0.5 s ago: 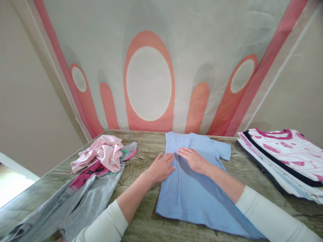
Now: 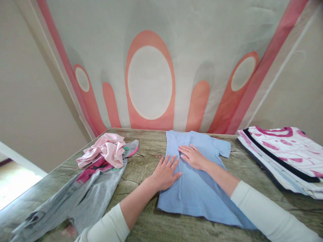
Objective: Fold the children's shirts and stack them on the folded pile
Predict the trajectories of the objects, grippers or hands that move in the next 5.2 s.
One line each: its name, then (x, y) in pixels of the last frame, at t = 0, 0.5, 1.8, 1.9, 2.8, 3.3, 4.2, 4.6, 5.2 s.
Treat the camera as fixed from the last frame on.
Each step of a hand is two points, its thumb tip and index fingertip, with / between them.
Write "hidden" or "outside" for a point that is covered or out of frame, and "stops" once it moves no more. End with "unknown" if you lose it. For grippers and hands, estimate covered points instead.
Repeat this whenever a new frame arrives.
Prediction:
light blue child's T-shirt: (196, 177) (197, 176) (192, 175) (191, 174) (191, 172) (190, 168) (184, 172) (183, 171) (181, 171)
left hand: (181, 174)/(180, 161) (182, 224)/(183, 192) (172, 138)/(170, 132) (172, 137)/(169, 132) (192, 150)/(190, 142) (188, 138)/(190, 137) (182, 140)/(177, 130) (183, 139)/(183, 133) (183, 140)/(183, 132)

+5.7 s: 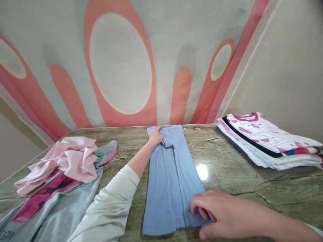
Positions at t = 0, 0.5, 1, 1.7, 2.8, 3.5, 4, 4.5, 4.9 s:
light blue child's T-shirt: (170, 169) (170, 169) (172, 169) (175, 167) (168, 163) stops
left hand: (163, 135)/(164, 127) (162, 135)/(163, 129) (164, 135)/(164, 128) (178, 145)/(179, 138) (146, 134)/(144, 132) (148, 122)/(146, 119) (150, 127)/(149, 124) (158, 136)/(158, 131) (159, 135)/(158, 131)
right hand: outside/(198, 218) (196, 172)/(196, 171) (200, 167)/(195, 163) (192, 172)/(186, 156) (208, 162)/(213, 163) (203, 155)/(206, 159) (207, 153)/(210, 156) (165, 151)/(161, 142) (169, 147)/(171, 137)

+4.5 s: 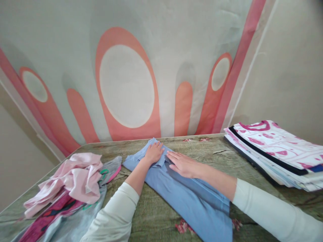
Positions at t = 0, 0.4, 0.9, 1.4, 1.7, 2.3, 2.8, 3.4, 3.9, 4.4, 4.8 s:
light blue child's T-shirt: (177, 180) (177, 179) (177, 179) (179, 177) (178, 176) (184, 181) (184, 188) (181, 183) (182, 186) (183, 180) (183, 180)
left hand: (163, 149)/(163, 144) (164, 149)/(163, 144) (165, 147)/(163, 143) (176, 154)/(169, 147) (179, 154)/(178, 145) (185, 190)/(177, 172) (189, 205)/(178, 180) (198, 232)/(194, 202) (167, 160)/(167, 150) (163, 141)/(159, 140) (162, 142)/(162, 138)
right hand: (170, 167)/(166, 156) (175, 162)/(176, 150) (191, 174)/(184, 160) (209, 173)/(202, 161) (204, 179)/(195, 164) (200, 200)/(194, 179) (185, 169)/(182, 163) (167, 153)/(168, 145) (180, 146)/(179, 142) (196, 141)/(195, 141) (195, 141)/(195, 141)

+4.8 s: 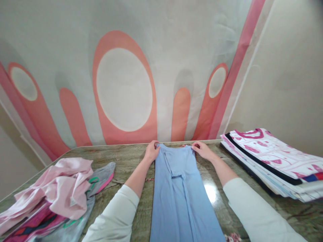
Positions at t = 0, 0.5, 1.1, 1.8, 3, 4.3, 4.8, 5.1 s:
light blue child's T-shirt: (179, 188) (180, 188) (180, 190) (180, 192) (181, 194) stops
left hand: (159, 148)/(159, 143) (158, 145)/(156, 142) (175, 152)/(177, 149) (186, 165)/(186, 155) (166, 155)/(163, 152) (165, 153)/(165, 146) (163, 154)/(165, 152) (163, 152)/(165, 148)
right hand: (192, 147)/(192, 148) (190, 146)/(191, 144) (191, 144)/(190, 142) (184, 151)/(182, 145) (181, 159)/(180, 154) (177, 175)/(174, 170) (175, 174)/(172, 174) (179, 163)/(175, 164)

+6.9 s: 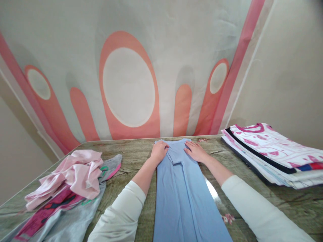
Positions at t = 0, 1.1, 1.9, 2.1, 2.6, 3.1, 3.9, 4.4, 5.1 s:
light blue child's T-shirt: (181, 182) (181, 182) (180, 180) (182, 183) (182, 190) (182, 182) (181, 186) (180, 185) (181, 166)
left hand: (168, 149)/(168, 148) (166, 150)/(165, 151) (179, 158)/(176, 147) (179, 156)/(176, 147) (164, 155)/(162, 148) (163, 156)/(160, 148) (162, 155)/(159, 148) (163, 155)/(160, 147) (178, 154)/(175, 146)
right hand: (185, 149)/(185, 143) (185, 149)/(185, 143) (186, 142)/(189, 137) (181, 152)/(181, 143) (178, 175)/(174, 161) (167, 209)/(162, 181) outside outside (185, 160)/(185, 150)

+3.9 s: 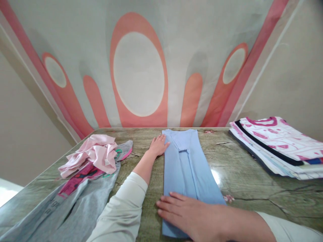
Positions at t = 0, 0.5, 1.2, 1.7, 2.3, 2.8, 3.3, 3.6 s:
light blue child's T-shirt: (187, 168) (186, 167) (186, 153) (186, 152) (185, 153) (185, 156) stops
left hand: (169, 142)/(166, 136) (169, 142)/(166, 135) (184, 142)/(182, 135) (175, 163)/(174, 157) (171, 190)/(175, 175) (170, 182)/(174, 176) (171, 187)/(175, 175) (165, 184)/(176, 175)
right hand: outside/(158, 210) outside/(173, 222) (191, 148)/(190, 139) (200, 179)/(194, 170) (187, 159)/(186, 160) (176, 148)/(180, 150) (178, 145)/(179, 146) (178, 149)/(179, 147)

